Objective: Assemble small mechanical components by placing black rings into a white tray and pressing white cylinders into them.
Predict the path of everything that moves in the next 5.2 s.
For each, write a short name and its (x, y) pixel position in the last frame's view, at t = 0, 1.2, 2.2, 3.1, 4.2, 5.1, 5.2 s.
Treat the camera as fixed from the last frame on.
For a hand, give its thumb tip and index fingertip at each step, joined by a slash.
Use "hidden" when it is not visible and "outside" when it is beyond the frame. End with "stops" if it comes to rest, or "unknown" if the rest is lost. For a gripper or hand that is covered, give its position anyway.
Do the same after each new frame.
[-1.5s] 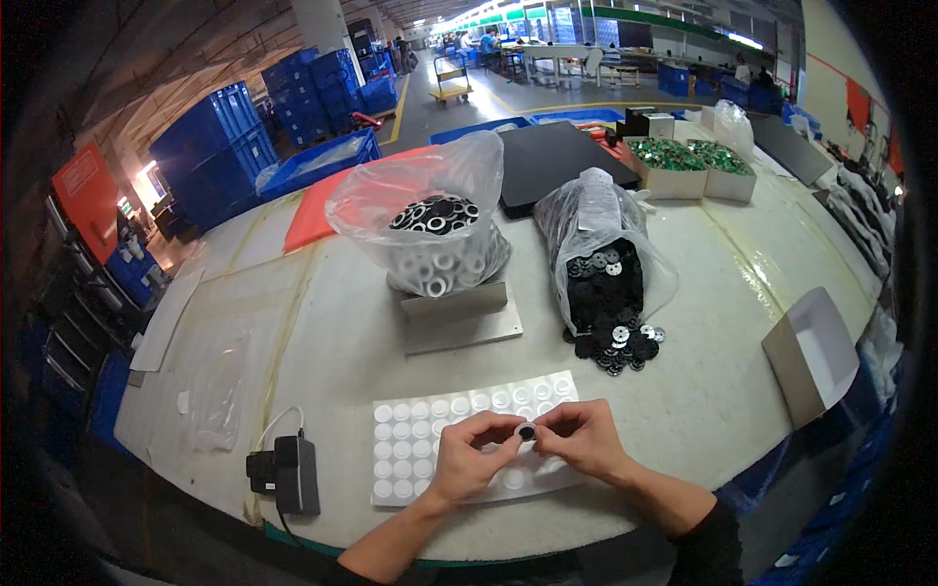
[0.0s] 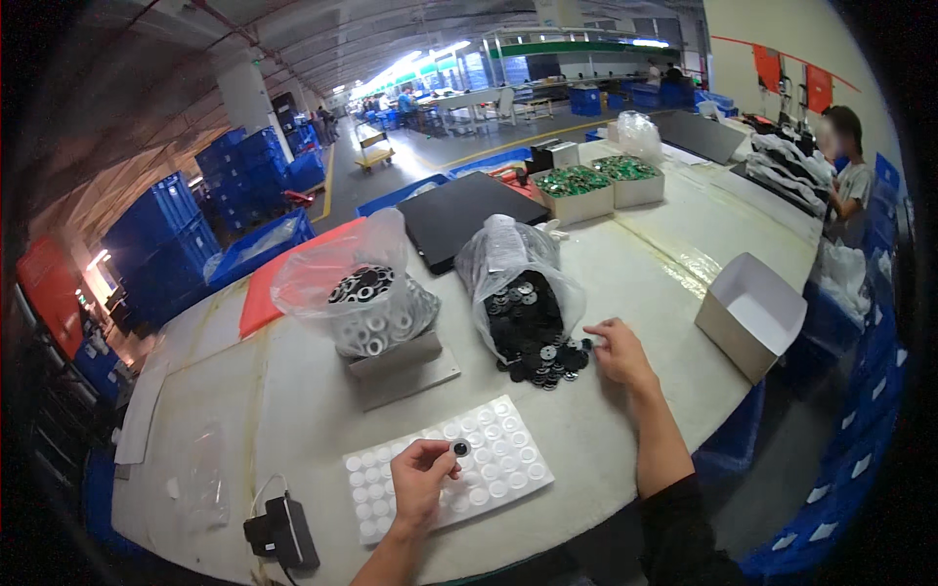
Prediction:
small black disc: (586, 344) (500, 431) (482, 440) (488, 461) (485, 455) (443, 443) (398, 378)
white ring sticker: hidden hidden (480, 454) (489, 465) (485, 455) (443, 443) (398, 378)
left hand: (452, 455)/(450, 446) (358, 468)/(352, 467) (471, 456)/(469, 451) (478, 464)/(477, 456) (475, 455)/(478, 453) (440, 444)/(439, 438) (392, 381)/(392, 378)
right hand: (599, 342)/(598, 339) (504, 441)/(504, 431) (494, 443)/(489, 442) (498, 462)/(495, 457) (494, 458)/(490, 452) (520, 401)/(519, 426) (516, 405)/(515, 429)

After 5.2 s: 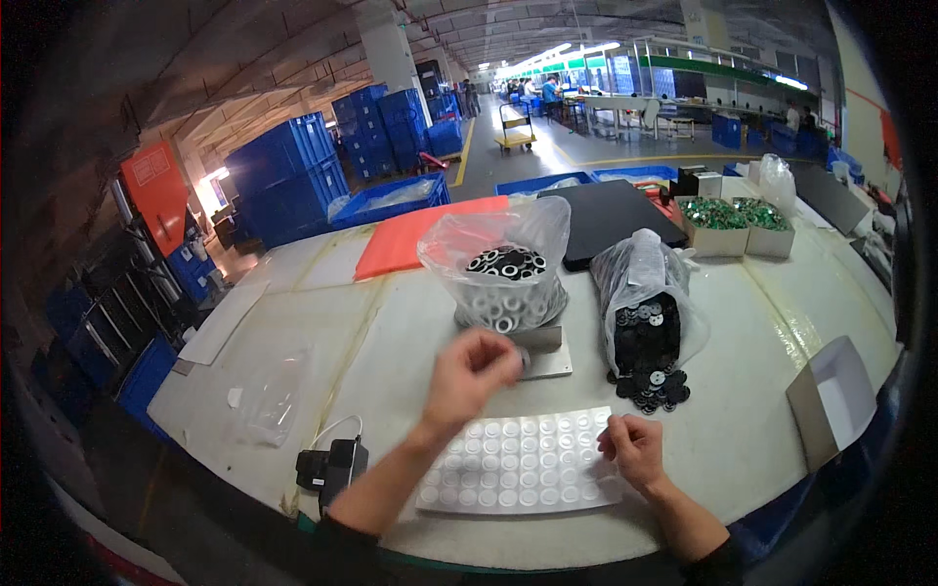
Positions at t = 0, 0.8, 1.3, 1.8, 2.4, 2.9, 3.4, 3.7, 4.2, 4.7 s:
clear dotted backing film: hidden hidden hidden hidden (522, 462) (532, 459) (528, 454) (503, 432) (400, 405) (345, 333)
left hand: (516, 358)/(515, 355) (460, 500)/(452, 480) (456, 510)/(455, 492) (593, 518)/(600, 504) (598, 502)/(594, 498) (572, 474)/(572, 472) (517, 440)/(515, 439) (471, 406)/(471, 405) (325, 336)/(326, 336) (282, 256)/(285, 256)
right hand: (615, 416)/(604, 439) (609, 426)/(608, 426) (608, 420)/(604, 401) (625, 403)/(609, 405) (627, 404)/(609, 414) (614, 414)/(609, 408) (593, 462)/(617, 386) (590, 467)/(593, 399) (585, 461)/(574, 427) (585, 462)/(575, 426)

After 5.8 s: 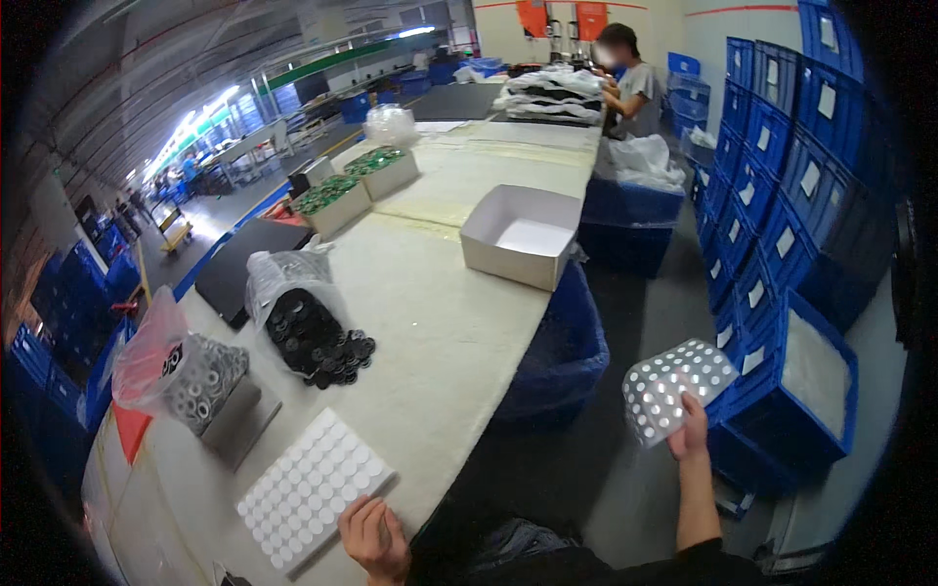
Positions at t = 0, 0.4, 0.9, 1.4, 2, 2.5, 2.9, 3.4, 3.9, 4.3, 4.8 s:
clear dotted backing film: (676, 390) (587, 320) hidden hidden hidden hidden hidden hidden hidden hidden hidden
small black disc: hidden hidden hidden hidden (378, 344) (349, 377) (324, 404) (314, 423) (336, 424) (363, 443) (366, 440)
left hand: (387, 510)/(383, 504) (391, 512)/(387, 506) (395, 516)/(389, 509) (341, 538)/(326, 531) (359, 521)/(334, 496) (354, 530)/(326, 504) (358, 534)/(328, 501) (360, 546)/(327, 512) (392, 506)/(384, 504) (393, 512)/(386, 510) (382, 513)/(377, 497)
right hand: (684, 394)/(675, 373) (592, 321)/(579, 317) (568, 347)/(563, 342) (359, 394)/(351, 391) (383, 352)/(376, 339) (391, 351)/(402, 346) (323, 397)/(326, 407) (317, 409)/(315, 409) (339, 416)/(333, 415) (372, 441)/(366, 438) (372, 436)/(368, 435)

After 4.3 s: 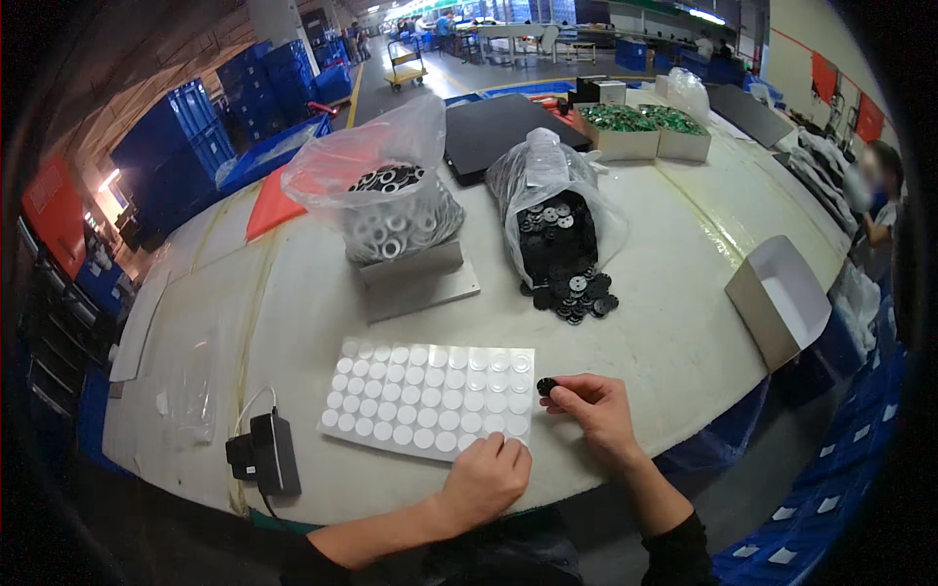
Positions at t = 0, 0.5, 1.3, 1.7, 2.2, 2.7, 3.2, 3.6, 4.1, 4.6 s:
small black disc: (547, 387) (551, 384) (549, 393) (524, 411) (509, 419) (512, 425) (514, 436) (511, 436) (513, 434) (421, 366)
white ring sticker: hidden hidden hidden (497, 423) (509, 425) (512, 427) (514, 436) (511, 436) (513, 433) hidden
left hand: (515, 469)/(513, 464) (505, 463)/(517, 448) (508, 446)/(501, 441) (488, 417)/(487, 411) (500, 426)/(498, 417) (499, 426)/(504, 413) (507, 435)/(509, 415) (503, 437)/(509, 424) (507, 439)/(511, 423) (416, 375)/(418, 351)
right hand: (558, 392)/(552, 382) (562, 386)/(554, 380) (558, 399)/(553, 391) (538, 417)/(530, 413) (524, 427)/(516, 417) (522, 430)/(518, 425) (524, 431)/(521, 421) (520, 439)/(518, 426) (521, 430)/(517, 424) (585, 300)/(587, 320)

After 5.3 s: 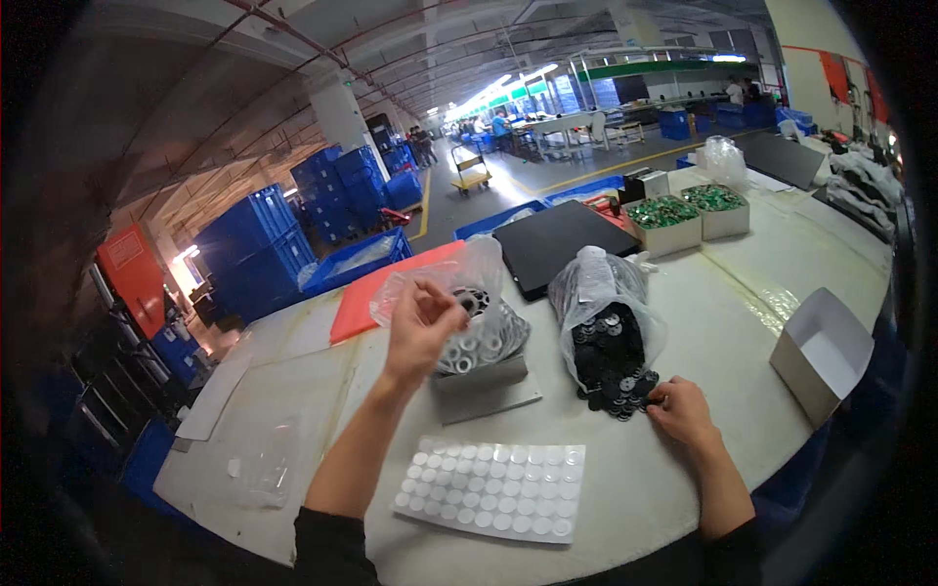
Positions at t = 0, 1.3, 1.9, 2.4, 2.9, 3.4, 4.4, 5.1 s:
small black disc: hidden (652, 398) (602, 427) (603, 425) (576, 455) (542, 476) (544, 475) (542, 499)
left hand: (462, 306)/(443, 294) (407, 274)/(398, 263) (556, 525)/(549, 515) (570, 518)/(564, 514) (538, 485)/(535, 484) (537, 489)/(535, 482) (535, 484)/(530, 469) (533, 495)/(541, 486)
right hand: (653, 409)/(653, 400) (649, 405)/(651, 397) (609, 431)/(610, 427) (610, 429)/(612, 425) (586, 456)/(584, 454) (552, 476)/(548, 476) (554, 478)/(550, 476) (551, 495)/(556, 493)

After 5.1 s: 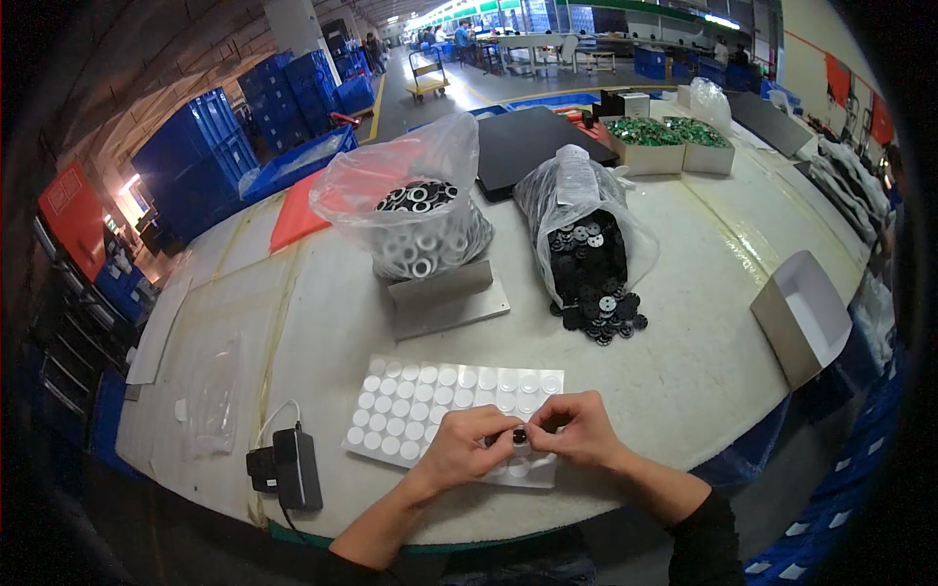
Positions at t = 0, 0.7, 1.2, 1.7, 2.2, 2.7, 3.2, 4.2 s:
small black disc: (519, 435) (522, 428) (520, 415) (532, 419) (541, 413) (520, 420) (506, 404) hidden
white ring sticker: (519, 435) (522, 426) (520, 415) (532, 419) (541, 413) (520, 420) (506, 404) hidden
left hand: (509, 431)/(518, 419) (512, 434)/(528, 416) (510, 416)/(518, 406) (524, 417)/(527, 415) (534, 412)/(536, 409) (512, 415)/(513, 418) (507, 410)/(508, 405) (437, 268)/(427, 268)
right hand: (529, 430)/(534, 428) (532, 427)/(537, 424) (533, 417)/(532, 425) (537, 408)/(541, 421) (548, 415)/(544, 414) (531, 415)/(532, 419) (515, 400)/(521, 410) (638, 329)/(646, 321)

